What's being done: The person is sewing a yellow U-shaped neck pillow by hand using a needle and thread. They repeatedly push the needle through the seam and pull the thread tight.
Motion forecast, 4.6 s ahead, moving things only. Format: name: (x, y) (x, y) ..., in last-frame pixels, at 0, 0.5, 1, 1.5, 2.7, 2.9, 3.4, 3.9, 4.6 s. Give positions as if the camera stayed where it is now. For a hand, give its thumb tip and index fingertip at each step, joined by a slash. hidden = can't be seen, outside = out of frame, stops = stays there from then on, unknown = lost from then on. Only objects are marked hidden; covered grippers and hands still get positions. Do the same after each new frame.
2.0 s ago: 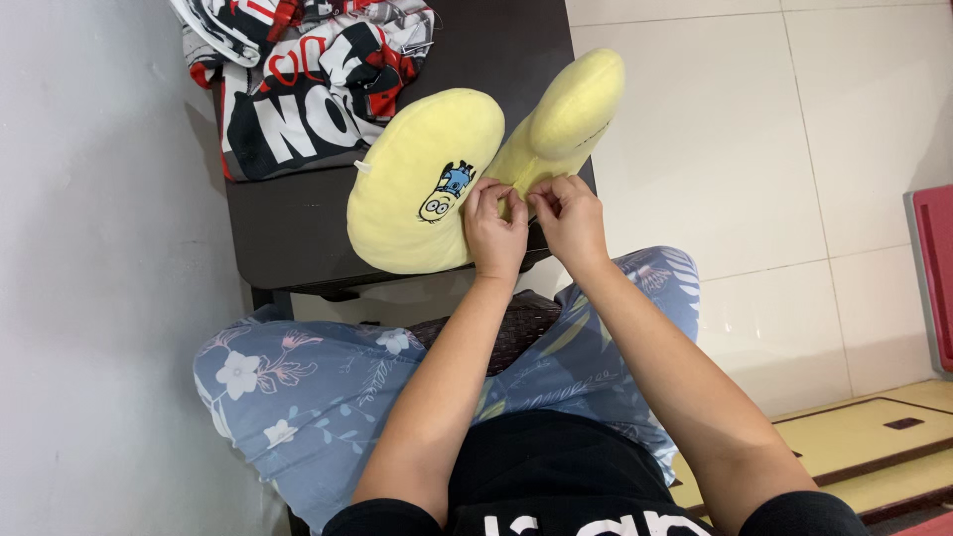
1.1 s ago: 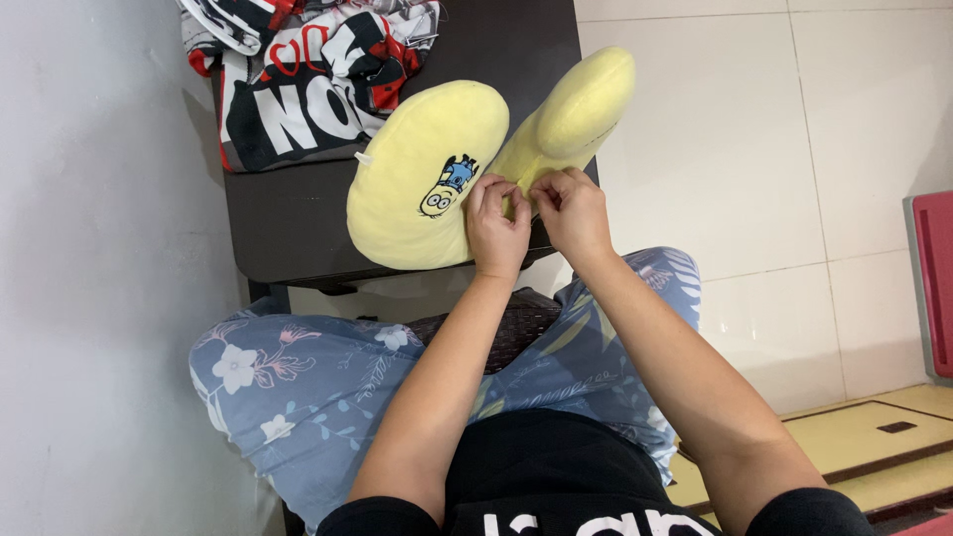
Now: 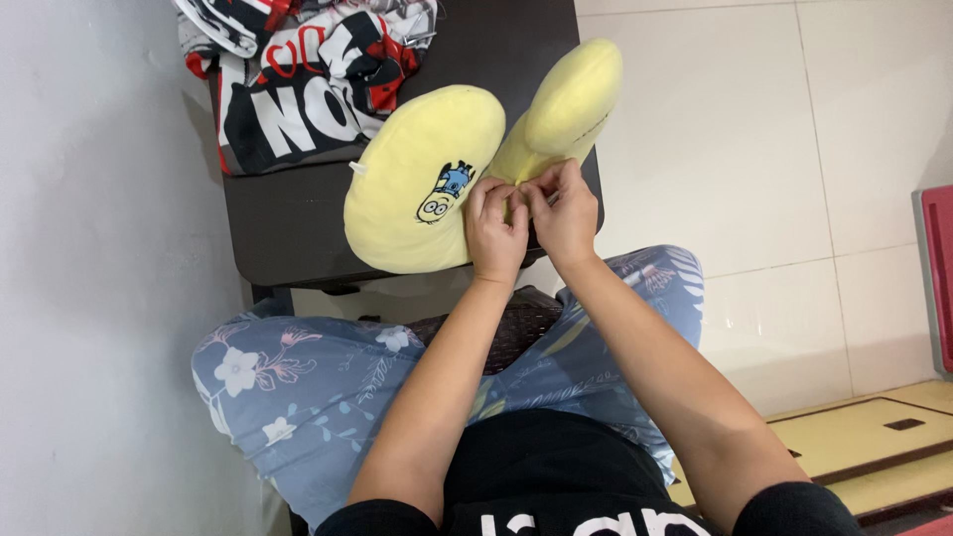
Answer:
sewing needle with thread: (518, 186) hidden hidden hidden (538, 189) (526, 206) (523, 201) (522, 183) (510, 45)
right hand: (526, 183)/(549, 181) (524, 188)/(526, 169) (527, 188)/(533, 182) (498, 144)/(503, 127) (554, 193)/(550, 186) (538, 212)/(536, 205) (530, 207)/(531, 199) (537, 190)/(530, 179) (524, 64)/(514, 74)

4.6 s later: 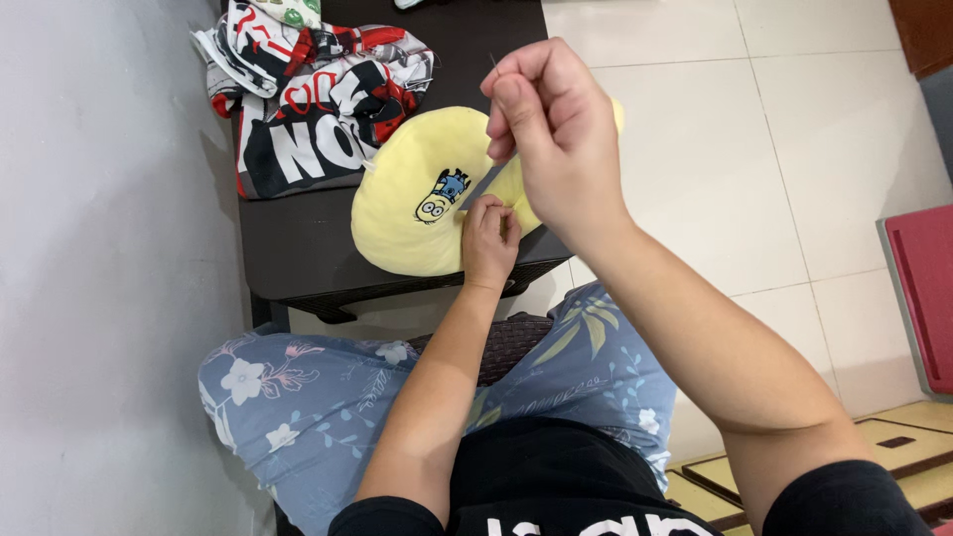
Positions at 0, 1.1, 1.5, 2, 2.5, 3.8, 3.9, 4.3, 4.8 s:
sewing needle with thread: (493, 65) (522, 224) (516, 212) (514, 212) (513, 211) (506, 209) (507, 207) hidden hidden
right hand: (504, 80)/(497, 90) (530, 221)/(536, 220) (523, 213)/(528, 212) (522, 213)/(526, 212) (521, 212)/(523, 210) (517, 211)/(532, 202) (515, 205)/(527, 195) (501, 203)/(510, 200) (510, 202)/(515, 183)

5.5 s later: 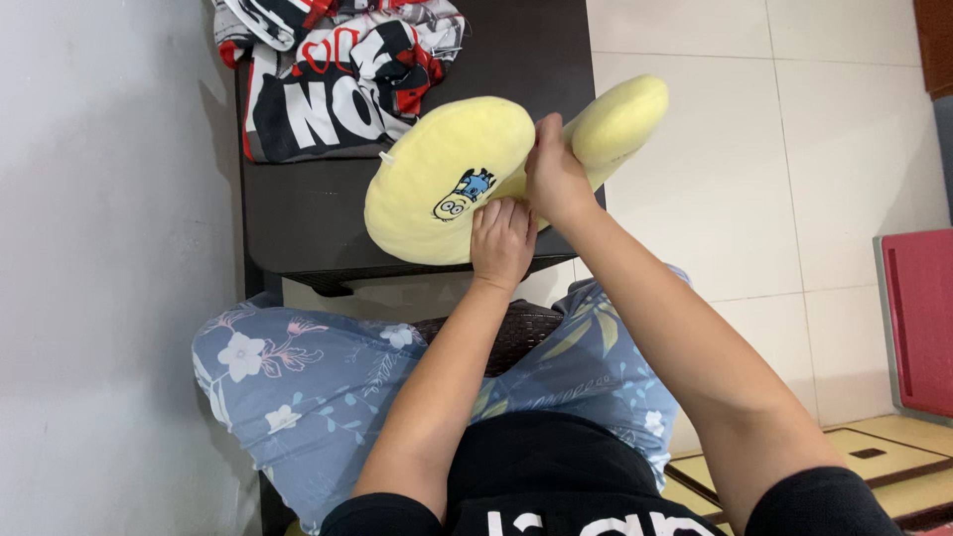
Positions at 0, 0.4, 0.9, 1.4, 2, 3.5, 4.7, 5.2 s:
sewing needle with thread: hidden (555, 203) (549, 212) (544, 212) (541, 213) (573, 212) (540, 206) (552, 194)
right hand: (531, 151)/(536, 137) (562, 207)/(563, 200) (556, 216)/(561, 213) (552, 215)/(555, 210) (547, 220)/(551, 218) (581, 215)/(584, 209) (547, 207)/(552, 205) (559, 199)/(562, 196)

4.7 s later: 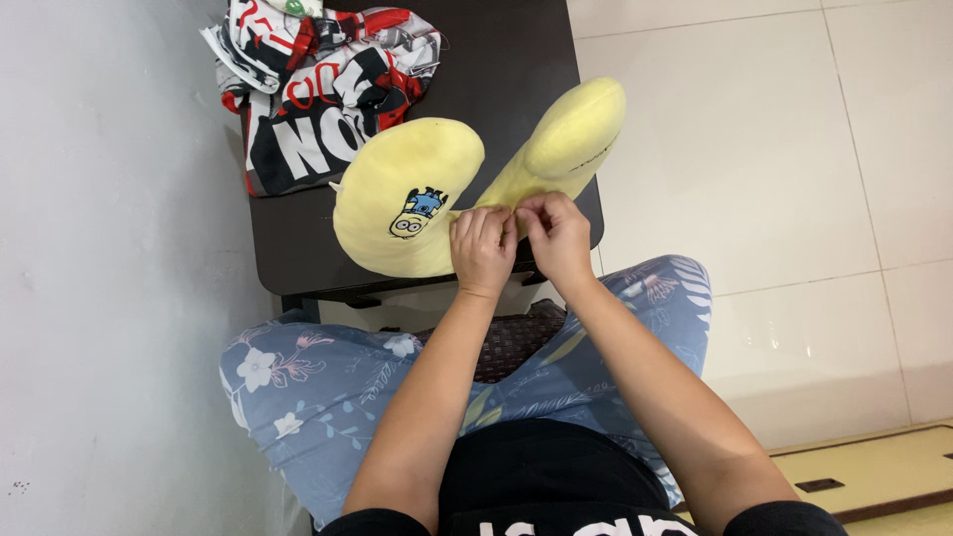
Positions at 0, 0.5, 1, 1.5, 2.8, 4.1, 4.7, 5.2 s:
yellow U-shaped neck pillow: (465, 198) (468, 197) (466, 206) (472, 215) (417, 317) (484, 240) (496, 202) (497, 200)
sewing needle with thread: (517, 210) (516, 198) (453, 137) (388, 167) (453, 318) (530, 100) (449, 17) (480, 26)
left hand: (511, 216)/(505, 215) (513, 217)/(507, 217) (516, 230)/(510, 229) (522, 233)/(515, 233) (486, 290)/(480, 282) (500, 238)/(498, 231) (512, 206)/(504, 204) (508, 210)/(501, 192)
right hand: (524, 210)/(529, 207) (525, 202)/(525, 199) (477, 132)/(466, 131) (411, 147)/(396, 144) (442, 348)/(438, 344) (530, 83)/(535, 85) (467, 5)/(467, 11) (487, 14)/(493, 17)

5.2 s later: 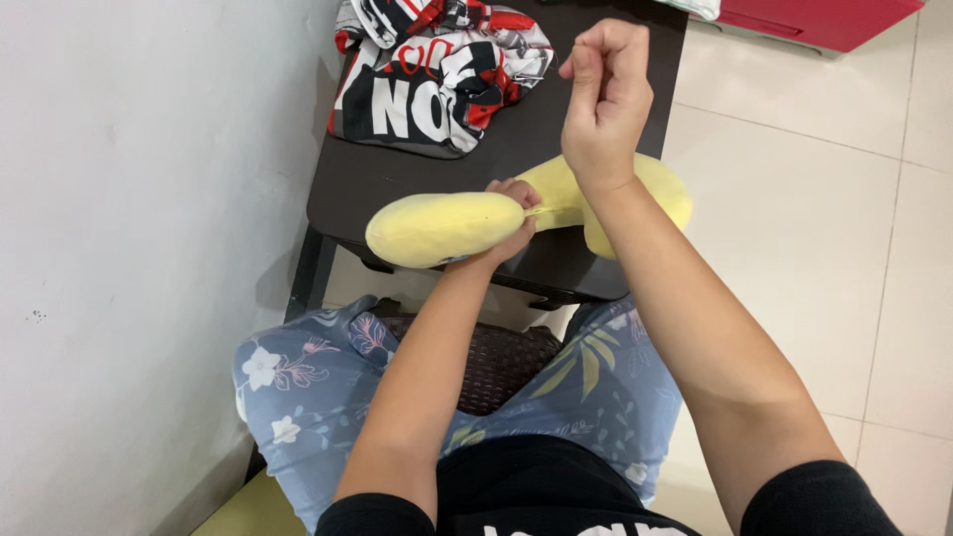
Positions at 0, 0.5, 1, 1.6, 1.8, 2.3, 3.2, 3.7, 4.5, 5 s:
yellow U-shaped neck pillow: (524, 208) (531, 183) (537, 182) (529, 183) stops
sewing needle with thread: (573, 48) (582, 152) (542, 260) (546, 203) (544, 203) stops
left hand: (530, 220)/(531, 202) (540, 194)/(537, 181) (541, 192)/(540, 181) (533, 189)/(529, 185) stops
right hand: (583, 41)/(586, 45) (595, 146)/(600, 141) (557, 260)/(550, 256) (549, 204)/(552, 205) (546, 206)/(549, 207) stops

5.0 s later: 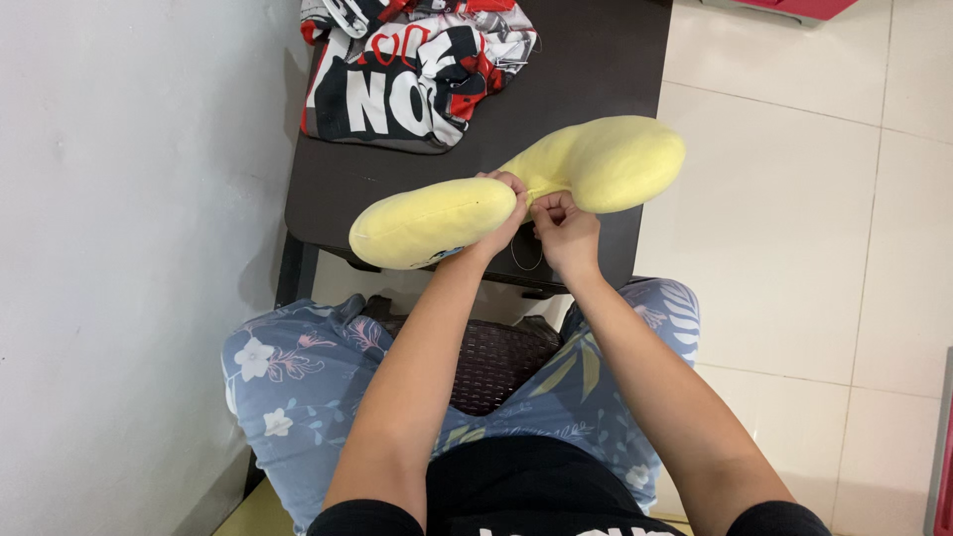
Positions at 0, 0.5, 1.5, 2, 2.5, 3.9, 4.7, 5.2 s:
sewing needle with thread: (533, 205) (536, 199) hidden hidden (532, 142) (516, 262) stops
left hand: (524, 197)/(519, 196) (530, 200)/(526, 197) (525, 195)/(520, 189) (517, 195)/(514, 188) (516, 199)/(511, 193) (514, 194)/(511, 192) (512, 197)/(510, 194) (507, 196)/(499, 188)
right hand: (537, 207)/(538, 210) (541, 198)/(543, 200) (538, 183)/(543, 180) (527, 176)/(538, 172) (538, 139)/(540, 132) (524, 260)/(521, 261) (526, 262)/(526, 263) (539, 254)/(536, 254)

